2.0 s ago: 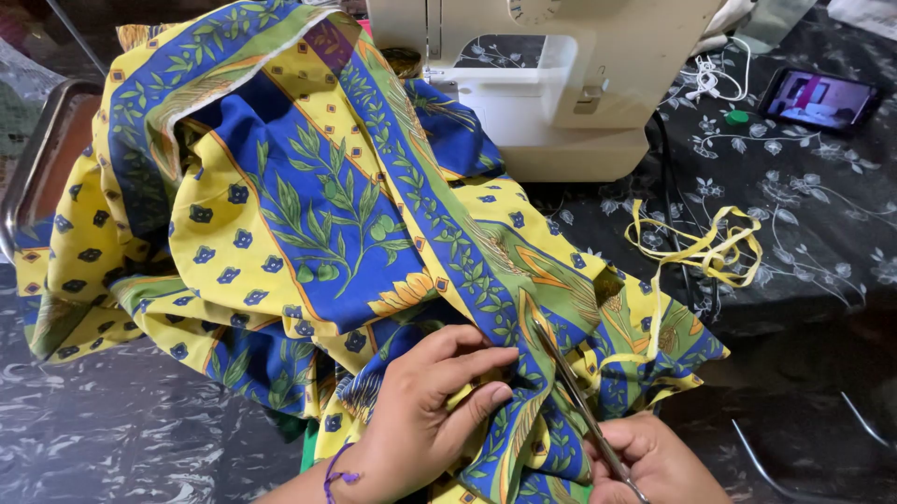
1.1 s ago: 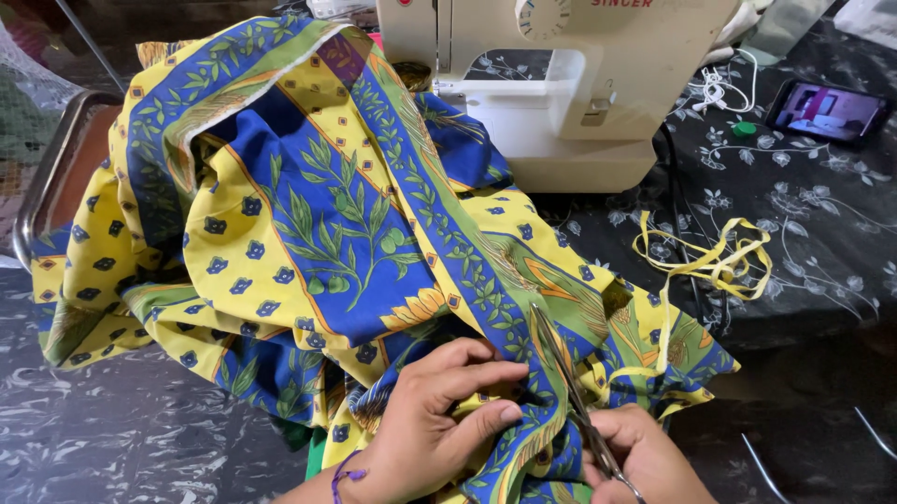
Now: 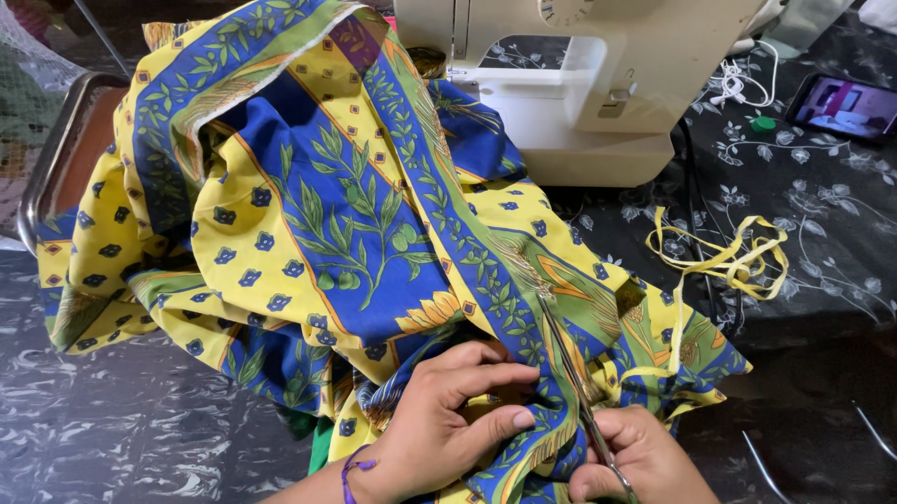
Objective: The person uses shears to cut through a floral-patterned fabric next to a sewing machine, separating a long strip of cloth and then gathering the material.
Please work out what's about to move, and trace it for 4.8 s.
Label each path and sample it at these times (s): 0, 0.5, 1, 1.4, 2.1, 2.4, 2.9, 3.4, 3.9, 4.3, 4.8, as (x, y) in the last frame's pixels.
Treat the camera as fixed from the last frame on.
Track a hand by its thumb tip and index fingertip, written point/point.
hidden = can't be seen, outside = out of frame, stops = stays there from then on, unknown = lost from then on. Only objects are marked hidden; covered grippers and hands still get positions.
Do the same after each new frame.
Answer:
metal shears: (582, 403) (577, 391) (572, 383) (567, 378) (566, 369) (560, 369) (549, 367) (548, 366) (556, 353) (537, 341) (525, 358)
blue and yellow floral fabric: (371, 263) (380, 263) (391, 264) (391, 264) (390, 270) (387, 275) (385, 276) (385, 274) (372, 262) (359, 269) (358, 265)
left hand: (531, 412)/(538, 374) (533, 420)/(538, 395) (532, 424)/(536, 405) (533, 425)/(537, 407) (529, 429)/(532, 421) (528, 436)/(532, 429) (526, 440)/(530, 435) (527, 440)/(528, 437) (481, 366)/(508, 340) (477, 331)/(490, 334) (472, 366)/(492, 370)
right hand: (568, 488)/(595, 471) (599, 481)/(550, 451) (588, 480)/(547, 433) (559, 476)/(539, 434) (588, 464)/(604, 461) (575, 450)/(549, 409) (551, 457)/(551, 423) (532, 448)/(555, 423) (577, 421)/(546, 390) (541, 400)/(532, 383) (514, 426)/(541, 408)

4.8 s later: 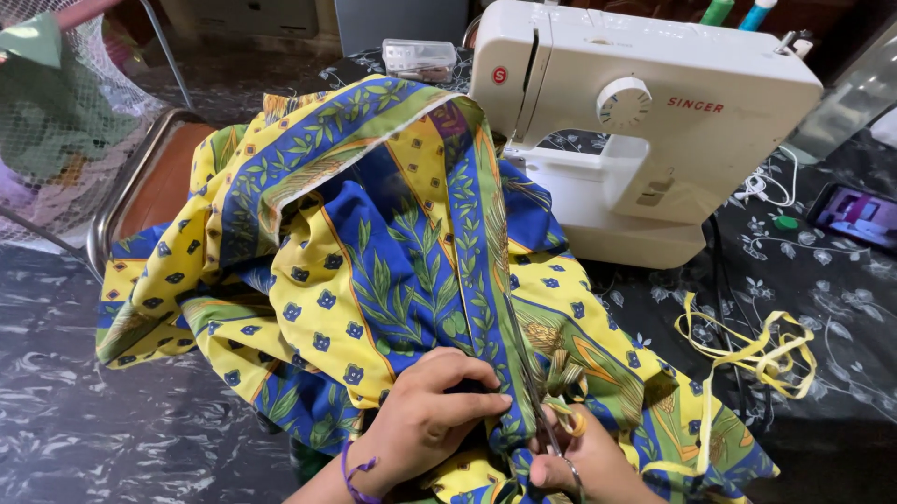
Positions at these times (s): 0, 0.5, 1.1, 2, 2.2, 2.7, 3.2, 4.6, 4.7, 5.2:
metal shears: (537, 402) (537, 399) (539, 400) (531, 376) (529, 373) (533, 373) (536, 366) (535, 343) (536, 343) (540, 331)
blue and yellow floral fabric: (399, 294) (397, 291) (389, 295) (375, 298) (374, 299) (376, 299) (382, 299) (383, 307) stops
left hand: (491, 399)/(509, 405) (488, 396)/(507, 404) (483, 397)/(503, 408) (483, 422)/(497, 422) (483, 421)/(496, 423) (483, 424)/(496, 426) (486, 422)/(499, 423) (499, 450)/(508, 445) stops
right hand: (523, 466)/(547, 454) (514, 477)/(556, 456) (502, 458)/(532, 453) (514, 444)/(497, 405) (511, 447)/(494, 403) (505, 446)/(499, 409) (504, 434)/(499, 409) (504, 407)/(494, 378) (501, 406)/(495, 381) (517, 406)/(511, 385)

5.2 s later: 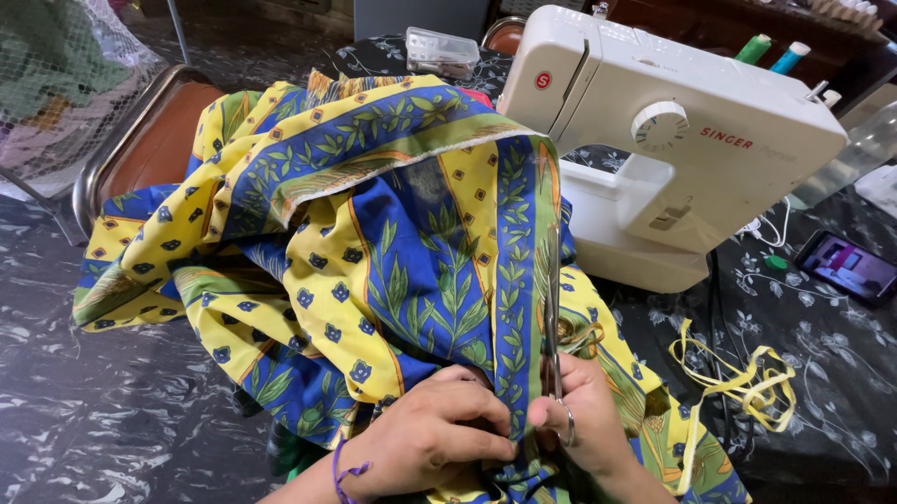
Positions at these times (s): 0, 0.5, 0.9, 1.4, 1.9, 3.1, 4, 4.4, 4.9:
metal shears: (554, 340) (557, 319) (553, 321) (550, 322) (552, 336) (554, 367) (550, 349) (545, 341) (545, 335)
left hand: (504, 456)/(515, 454) (505, 476)/(517, 467) (510, 480)/(519, 469) (514, 478)/(517, 469) (506, 456)/(523, 437) (541, 218)/(541, 144) (526, 270)/(523, 215) (530, 277)/(520, 216) (528, 279)/(515, 212)
right hand: (527, 413)/(515, 391) (531, 387)/(516, 360) (515, 378)/(510, 359) (510, 377)/(522, 381) (512, 391)/(519, 387) (522, 434)/(503, 418) (526, 428)/(514, 411) (514, 420)/(511, 401) (502, 412)/(516, 400)

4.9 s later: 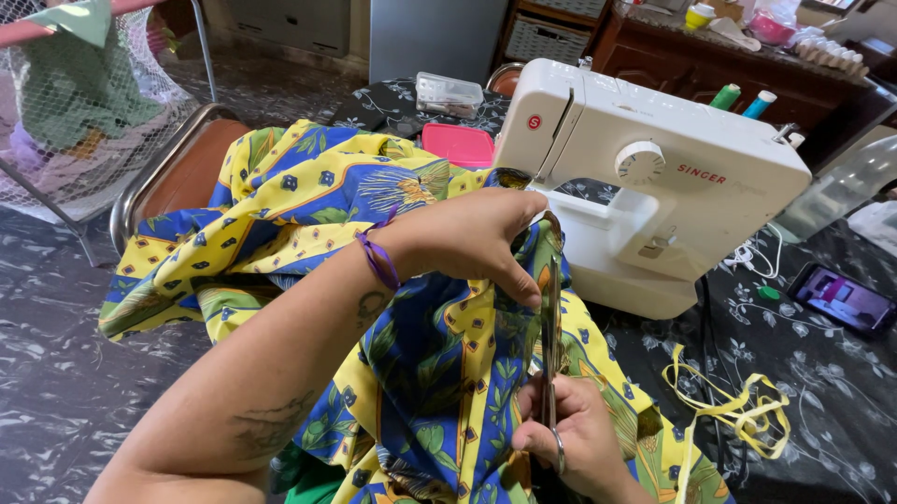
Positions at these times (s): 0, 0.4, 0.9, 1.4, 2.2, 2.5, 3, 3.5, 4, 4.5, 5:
metal shears: (549, 360) (547, 360) (547, 356) (550, 349) (553, 358) (591, 414) (583, 280) (578, 329) (540, 384) (548, 383) (619, 363)
blue and yellow floral fabric: (404, 329) (405, 330) (406, 328) (407, 331) (413, 332) (420, 329) (442, 328) (426, 312) (433, 294) (433, 314) (459, 320)
left hand: (533, 305)/(521, 242) (535, 306)/(519, 239) (535, 307)/(525, 245) (539, 320)/(524, 255) (540, 316)/(524, 254) (540, 294)/(525, 242) (537, 312)/(550, 271) (351, 155)/(363, 155) (409, 48)/(415, 50) (423, 205)/(423, 218) (480, 288)/(464, 242)
right hand: (508, 433)/(522, 424) (503, 429)/(520, 426) (499, 421)/(517, 431) (498, 424)/(516, 419) (510, 437)/(523, 426) outside/(575, 483) (518, 326)/(543, 294) (530, 399)/(544, 369) (510, 474)/(538, 441) (513, 458)/(543, 445) (554, 406)/(579, 405)

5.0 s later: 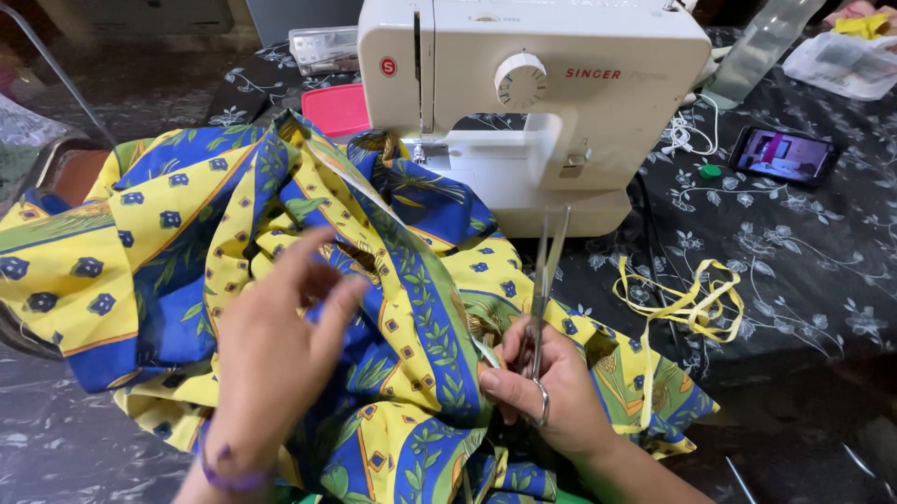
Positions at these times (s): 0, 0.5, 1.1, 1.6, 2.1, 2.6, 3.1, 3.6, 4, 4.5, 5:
metal shears: (540, 308) (531, 314) (586, 299) (558, 353) (535, 397) (533, 394) (540, 394) (543, 396) (522, 375) (505, 360) (509, 359)
blue and yellow floral fabric: (362, 315) (322, 303) (316, 306) (275, 315) (265, 304) (271, 290) (271, 288) (274, 287) (275, 292) (276, 299) (278, 299)
left hand: (361, 282)/(336, 231) (445, 370)/(420, 290) (435, 372)/(448, 357) (412, 399)/(413, 378) (391, 426)/(418, 393) (415, 416)/(422, 403) (410, 413)/(423, 399) (416, 416)/(426, 399) (414, 427)/(425, 410) (422, 428)/(429, 420) (421, 428)/(430, 417)
right hand: (482, 374)/(509, 363) (472, 386)/(503, 368) (529, 351)/(547, 343) unknown

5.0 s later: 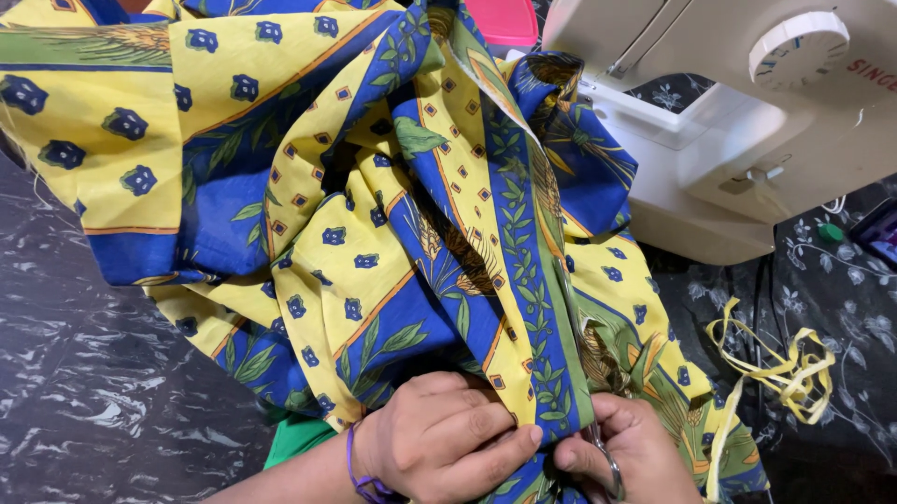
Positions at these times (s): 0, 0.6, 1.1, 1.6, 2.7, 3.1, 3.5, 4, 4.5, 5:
metal shears: (583, 371) (589, 359) (587, 323) (586, 312) (586, 306) (585, 279) (584, 274) (586, 259) (588, 246) (587, 244)
left hand: (523, 443)/(535, 434) (523, 443)/(539, 432) (527, 445)/(539, 434) (526, 448)/(536, 437) (529, 453)/(538, 445) (529, 457)/(537, 450) (530, 457)/(538, 451) (527, 461)/(535, 455) (520, 471)/(531, 461) (521, 473)/(533, 460)
right hand: (561, 452)/(555, 440) (593, 453)/(573, 436) (577, 411)/(565, 400) (573, 397)/(565, 391) (575, 392)/(560, 377) (566, 358)/(572, 359) (553, 352)/(555, 346) (564, 341)/(583, 342) (568, 323)/(581, 326) (552, 316)/(578, 328)

